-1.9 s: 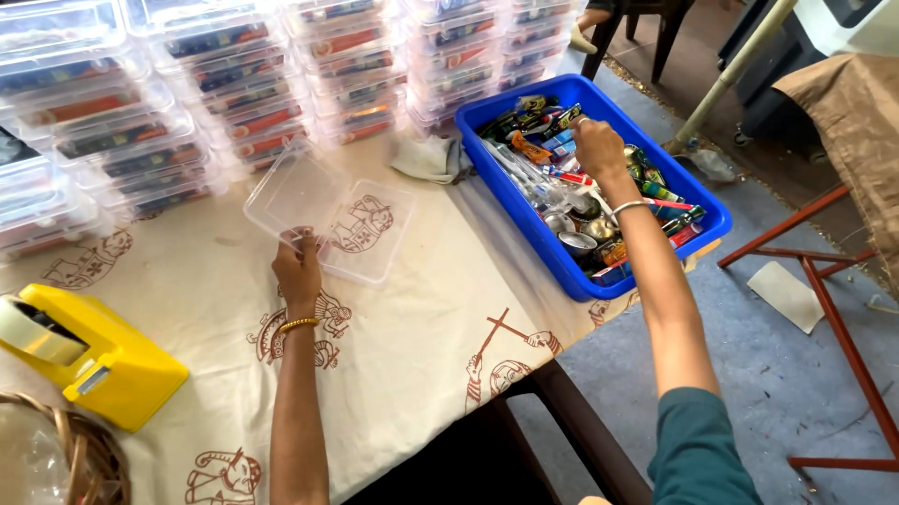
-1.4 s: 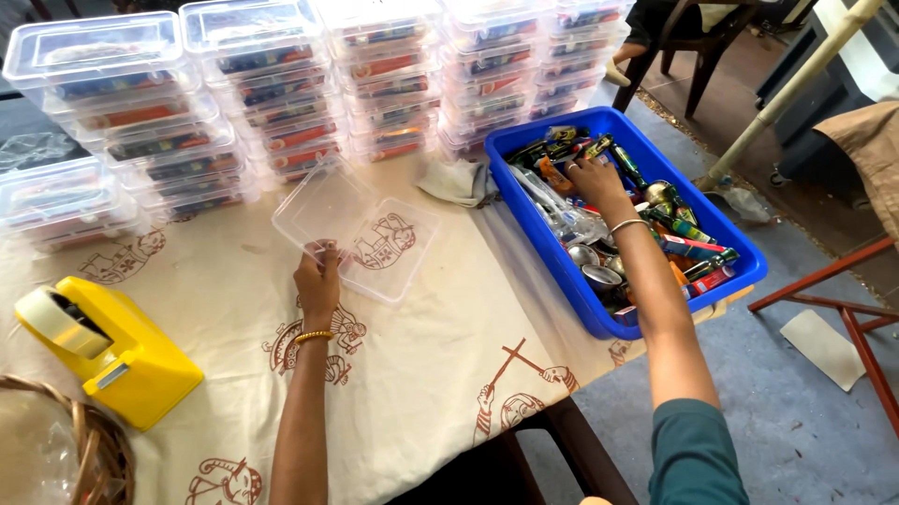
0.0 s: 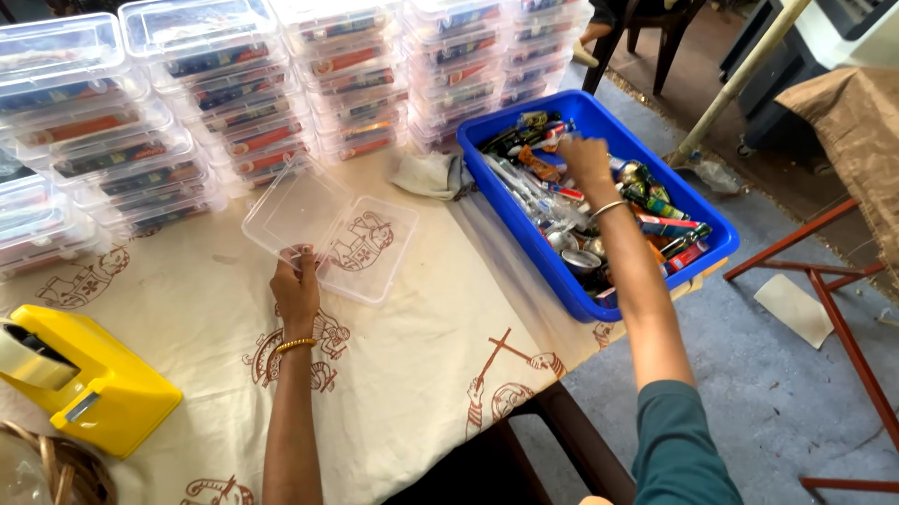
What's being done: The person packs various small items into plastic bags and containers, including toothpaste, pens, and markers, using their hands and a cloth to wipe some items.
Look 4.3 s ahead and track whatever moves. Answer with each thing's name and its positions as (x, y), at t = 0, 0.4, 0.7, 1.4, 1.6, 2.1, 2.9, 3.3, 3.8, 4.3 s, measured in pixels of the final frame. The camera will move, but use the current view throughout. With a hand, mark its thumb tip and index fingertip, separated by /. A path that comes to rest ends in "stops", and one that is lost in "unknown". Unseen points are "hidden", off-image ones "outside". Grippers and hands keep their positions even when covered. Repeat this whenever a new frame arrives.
clear plastic box with hinged lid: (332, 231) (301, 230) (261, 229) (320, 247) (281, 239) (264, 241) (260, 230) (240, 225) stops
white wiping cloth: (428, 174) (428, 174) (428, 174) (428, 174) (428, 174) (428, 174) (428, 174) (436, 177) (426, 174) (403, 193)
blue and red toothpaste box: hidden (446, 226) (411, 252) (405, 257) stops
small dark green bottle: hidden (450, 279) (322, 317) (322, 317) (322, 317) (322, 317) (322, 317) (322, 317) (290, 274) (298, 286)
small orange packet: (655, 255) (655, 255) (655, 255) (655, 255) (655, 255) (655, 255) (655, 255) (655, 255) (655, 255) (364, 251)
left hand: (309, 248)/(308, 250) (276, 251)/(283, 249) (243, 263)/(250, 256) (281, 252)/(302, 252) (252, 260)/(275, 250) (237, 268)/(260, 256) (207, 277)/(197, 252) (212, 272)/(205, 267) (361, 267)/(340, 252) (375, 262)/(360, 242)
right hand: (566, 157)/(565, 140) (445, 242)/(438, 227) (386, 254)/(389, 223) (624, 230)/(616, 212) (654, 259)/(639, 244) (530, 207)/(528, 191) (345, 221)/(350, 207) (405, 196)/(406, 164) (425, 184)/(432, 169) (400, 207)/(412, 187)

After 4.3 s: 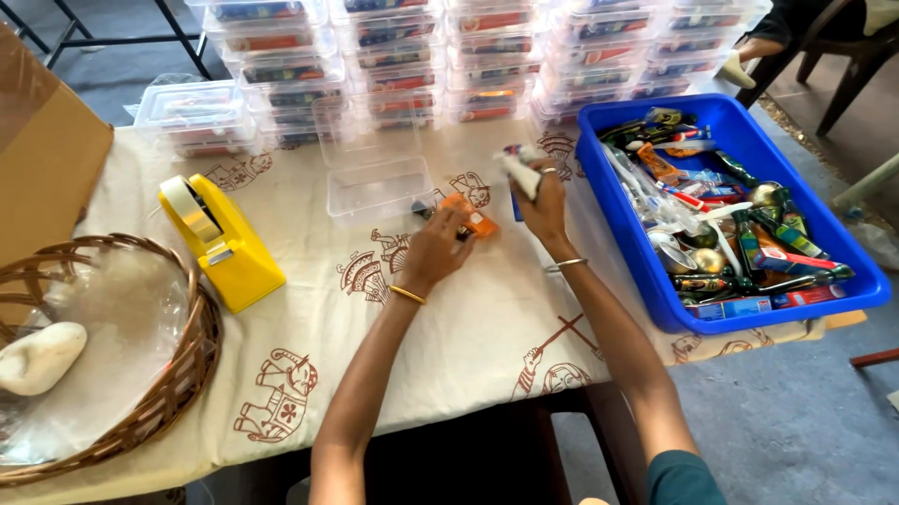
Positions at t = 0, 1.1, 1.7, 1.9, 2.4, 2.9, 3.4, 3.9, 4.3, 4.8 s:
white wiping cloth: (521, 171) (526, 182) (527, 180) (542, 181) (503, 187) (497, 193) (485, 209) (480, 215) (475, 228) (510, 194)
blue and red toothpaste box: (517, 208) (511, 230) (509, 224) (516, 225) (514, 208) (512, 189) (488, 196) (461, 214) (462, 220) (467, 214)
small dark green bottle: (433, 215) (452, 239) stops
left hand: (471, 233)/(462, 210) (494, 233)/(499, 229) (493, 228)/(502, 233) (506, 241)/(497, 228) (492, 237)/(484, 232) (493, 237)/(491, 238) (473, 220)/(463, 196) (462, 212)/(460, 198) (464, 221)/(465, 205) (463, 219)/(457, 204)
right hand: (507, 188)/(524, 172) (525, 170)/(524, 167) (542, 163)/(534, 169) (554, 158)/(541, 165) (495, 185)/(498, 181) (489, 188)/(487, 193) (479, 202)/(480, 199) (479, 222)/(488, 194) (470, 241)/(480, 204) (486, 193)/(496, 183)

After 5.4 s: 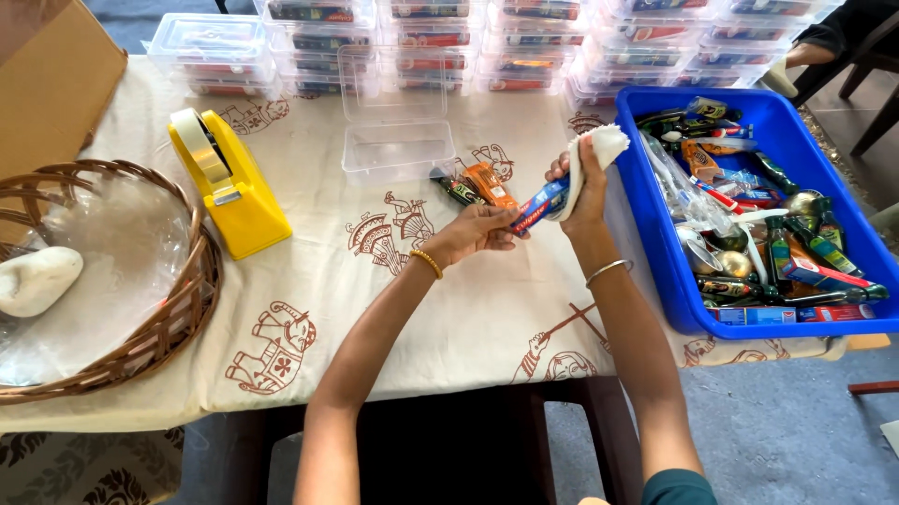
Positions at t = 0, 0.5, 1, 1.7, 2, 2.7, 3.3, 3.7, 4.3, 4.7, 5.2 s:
white wiping cloth: (590, 157) (562, 169) (548, 170) (554, 170) (550, 177) (498, 216) (499, 198) (494, 213) (511, 233) (499, 211) (496, 211)
blue and red toothpaste box: (541, 205) (530, 206) (518, 207) (520, 206) (519, 208) (489, 188) (483, 176) (472, 190) (482, 185) (482, 175) (475, 184)
left hand: (514, 210)/(523, 221) (519, 212)/(521, 213) (512, 203)/(517, 210) (510, 200)/(511, 226) (512, 209)/(506, 230) (490, 191)/(487, 170) (484, 179)/(478, 159) (451, 164)/(450, 170) (484, 192)/(482, 169) (481, 182)/(478, 163) (472, 174)/(460, 164)
right hand: (587, 139)/(573, 155) (548, 153)/(544, 163) (527, 164)/(525, 169) (536, 161)/(530, 171) (538, 164)/(529, 177) (469, 219)/(477, 201) (484, 210)/(499, 180) (480, 216)/(497, 182) (491, 224)/(497, 200) (479, 225)/(477, 211) (485, 222)/(495, 196)

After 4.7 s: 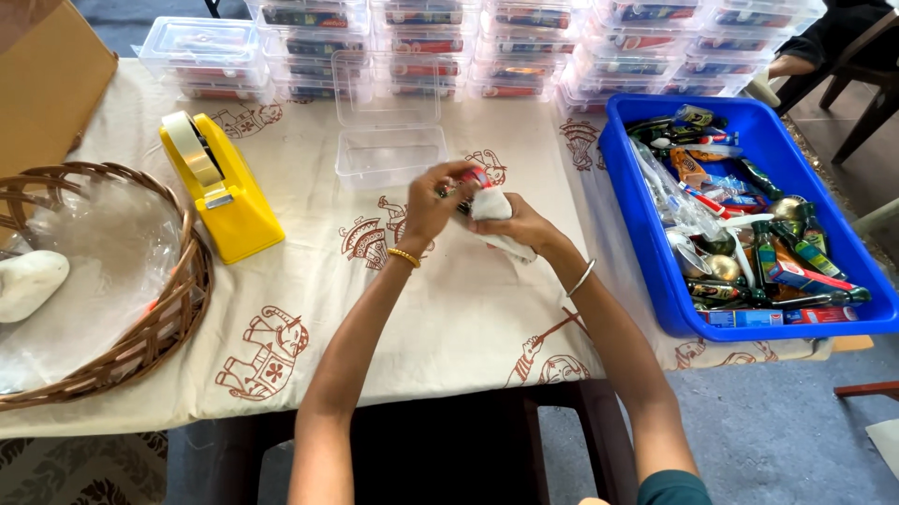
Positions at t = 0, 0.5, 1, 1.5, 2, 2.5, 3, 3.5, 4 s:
white wiping cloth: (494, 215) (491, 215) (507, 234) (494, 228) (505, 175) (521, 179) (563, 169) (582, 174) (573, 175)
blue and red toothpaste box: (478, 180) (470, 188) (504, 220) (465, 175) (458, 164) (511, 209) (540, 210) (539, 203) (535, 197)
left hand: (476, 187)/(474, 168) (468, 178)/(455, 168) (498, 206)/(500, 186) (475, 178)/(471, 167) (466, 184)/(456, 167) (506, 219)/(506, 183) (531, 243)/(536, 200) (517, 216)/(524, 198) (507, 225)/(515, 199)
right hand: (474, 229)/(472, 215) (480, 226)/(489, 200) (484, 232)/(476, 213) (469, 217)/(477, 197) (503, 187)/(536, 149) (526, 180)/(534, 176) (555, 164)/(547, 172) (582, 157)/(563, 167) (556, 163)/(555, 163)

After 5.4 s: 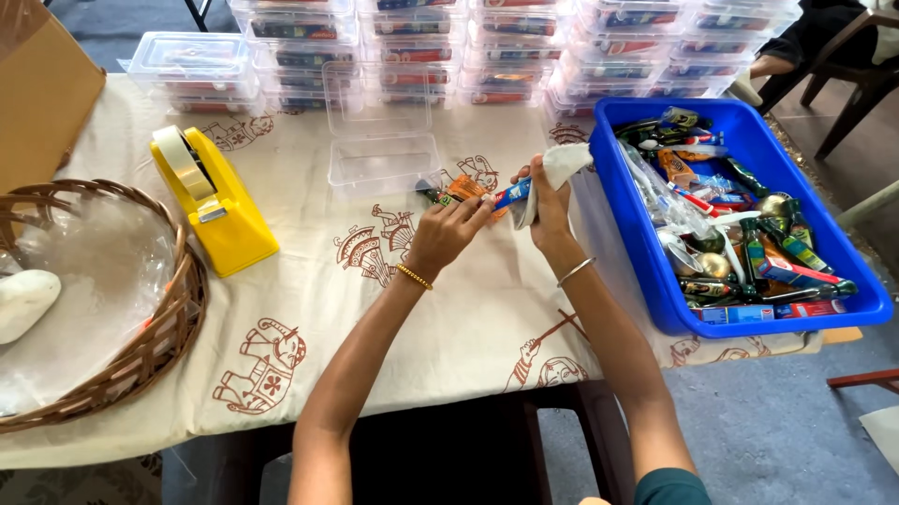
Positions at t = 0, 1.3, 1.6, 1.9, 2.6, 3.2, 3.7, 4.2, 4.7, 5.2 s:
white wiping cloth: (553, 173) (559, 178) (466, 214) (503, 186) (455, 209) (453, 207) (471, 222) (497, 177) (453, 210) (473, 192)
blue and red toothpaste box: (511, 195) (508, 174) stops
small dark green bottle: (437, 194) (464, 197) (459, 195) (453, 194) (435, 188) (433, 193) (456, 191) (477, 188) (478, 195) (480, 203)
left hand: (486, 219)/(488, 201) (463, 213)/(469, 190) (463, 217)/(456, 195) (461, 210)/(453, 191) (436, 202)/(440, 185) (442, 206)/(444, 191) (454, 212)/(454, 181) (476, 216)/(462, 182) (459, 215)/(464, 214) (456, 217)/(478, 204)
right hand: (536, 159)/(532, 163) (550, 171)/(562, 147) (457, 221)/(467, 185) (485, 188)/(514, 178) (457, 220)/(468, 198) (455, 214)/(470, 187) (465, 209)/(445, 227) (491, 183)/(497, 185) (456, 228)/(469, 191) (481, 194)/(494, 211)

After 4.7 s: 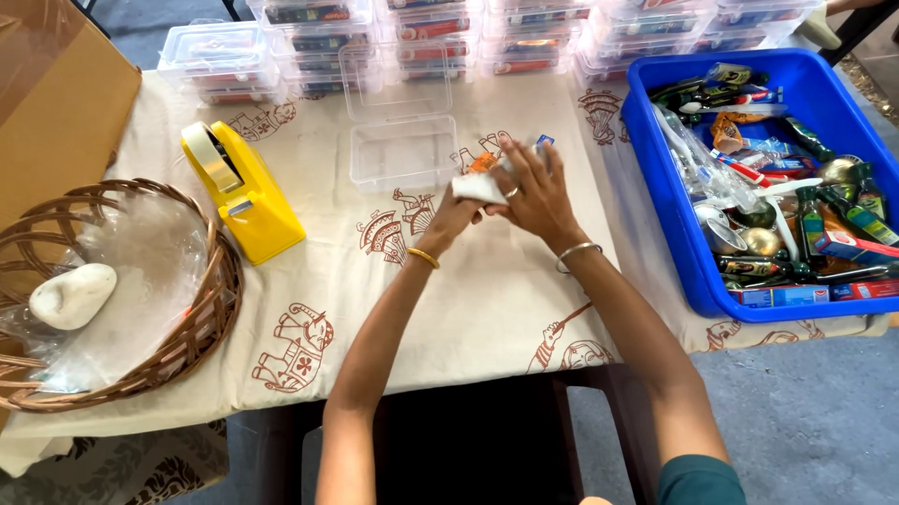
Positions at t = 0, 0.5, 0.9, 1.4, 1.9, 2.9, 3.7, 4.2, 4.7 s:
white wiping cloth: (479, 188) (500, 166) (580, 140) (532, 150) (512, 168) (568, 156) (553, 153) (547, 155) (560, 164)
small dark green bottle: (502, 179) (503, 187) (499, 161) (508, 182) (514, 160) (535, 177) (519, 184) (511, 188) (528, 185)
left hand: (487, 191)/(492, 189) (482, 195)/(505, 180) (486, 176)/(487, 156) (491, 193)/(498, 165) (498, 184)/(493, 170) (523, 203)/(526, 177) (512, 195)/(523, 205) (515, 209)/(511, 185) (515, 201)/(520, 196)
right hand: (482, 206)/(495, 166) (509, 168)/(523, 186) (601, 131)/(563, 128) (528, 149)/(529, 156) (495, 179)/(496, 162) (579, 133)/(546, 130) (527, 156)/(530, 149) (522, 157)/(524, 150) (552, 142)/(540, 150)

